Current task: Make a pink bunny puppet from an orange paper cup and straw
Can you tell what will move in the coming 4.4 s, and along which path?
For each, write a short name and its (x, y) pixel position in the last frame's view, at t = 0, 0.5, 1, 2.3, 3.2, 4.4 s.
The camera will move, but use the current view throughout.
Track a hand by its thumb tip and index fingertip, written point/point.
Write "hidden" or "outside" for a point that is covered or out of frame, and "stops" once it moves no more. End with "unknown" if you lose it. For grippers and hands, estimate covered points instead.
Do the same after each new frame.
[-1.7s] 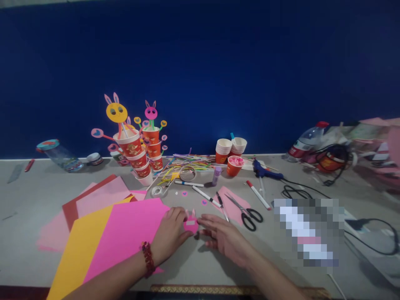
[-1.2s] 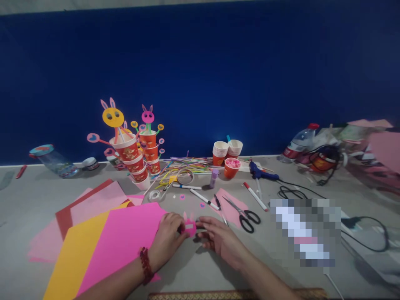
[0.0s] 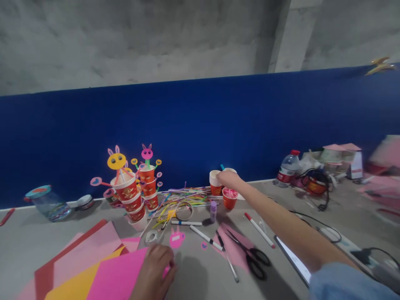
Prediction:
orange paper cup: (216, 180) (216, 177) (216, 175) (185, 266) (191, 298) (174, 244)
black-handled scissors: (248, 253) (248, 253) (248, 253) (245, 250) (201, 246) (215, 285)
left hand: (174, 263)/(174, 267) (180, 285)/(184, 289) (185, 296)/outside (187, 256)/(189, 259) outside/(201, 269) (170, 240)/(179, 236)

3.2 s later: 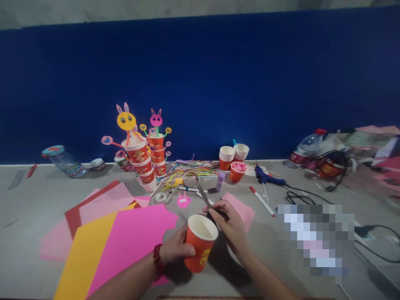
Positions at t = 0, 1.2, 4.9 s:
orange paper cup: (200, 243) (183, 203) (193, 189)
black-handled scissors: (210, 208) (218, 235) (213, 215)
left hand: (194, 253)/(209, 224) (181, 200)/(188, 198) (193, 186)/(200, 189)
right hand: (211, 208)/(214, 209) (205, 227)/(206, 239) (206, 204)/(205, 218)

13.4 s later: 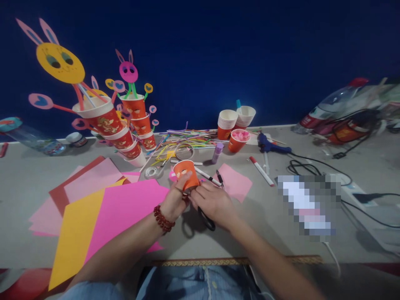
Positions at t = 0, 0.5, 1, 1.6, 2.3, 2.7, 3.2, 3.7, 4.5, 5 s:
orange paper cup: (187, 176) (186, 175) (183, 171) (188, 194) (190, 197) (184, 190) (185, 187) stops
black-handled scissors: (200, 209) (205, 201) (215, 197) (228, 191) (214, 192) (215, 205) (215, 203) stops
left hand: (193, 171)/(193, 179) (189, 167)/(197, 174) (182, 164)/(191, 169) (182, 185)/(192, 180) (190, 196)/(192, 195) (182, 188)/(184, 188) stops

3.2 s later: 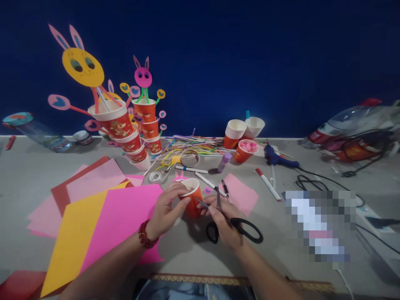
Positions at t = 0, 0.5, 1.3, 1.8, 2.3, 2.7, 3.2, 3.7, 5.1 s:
orange paper cup: (192, 197) (191, 194) (190, 195) (189, 196) (189, 196) (195, 191) (195, 188) (193, 187) (192, 192)
black-handled scissors: (223, 217) (223, 216) (223, 216) (221, 218) (223, 208) (223, 220) (225, 217) (226, 212) (220, 222)
right hand: (209, 205)/(202, 215) (206, 205)/(203, 216) (209, 203)/(206, 215) (207, 205)/(203, 215) (209, 197)/(203, 206) (207, 205)/(202, 209) (210, 202)/(204, 208) (210, 199)/(201, 205) (204, 207)/(197, 209)

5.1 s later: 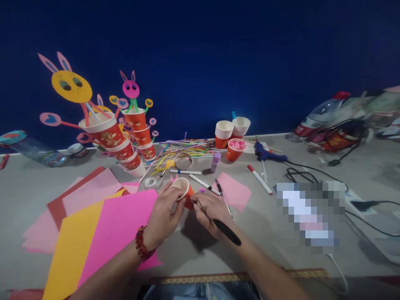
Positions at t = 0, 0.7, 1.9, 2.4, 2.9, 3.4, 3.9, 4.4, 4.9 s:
orange paper cup: (184, 193) (191, 185) (188, 180) (190, 181) (190, 180) (189, 181) (189, 180) (193, 183) (189, 179)
right hand: (195, 206)/(189, 208) (200, 199)/(193, 205) (195, 202)/(191, 214) (196, 202)/(190, 214) (195, 201)/(194, 215) (194, 201)/(193, 210) (193, 203)/(192, 214) (193, 201)/(191, 205) (194, 197)/(194, 215)

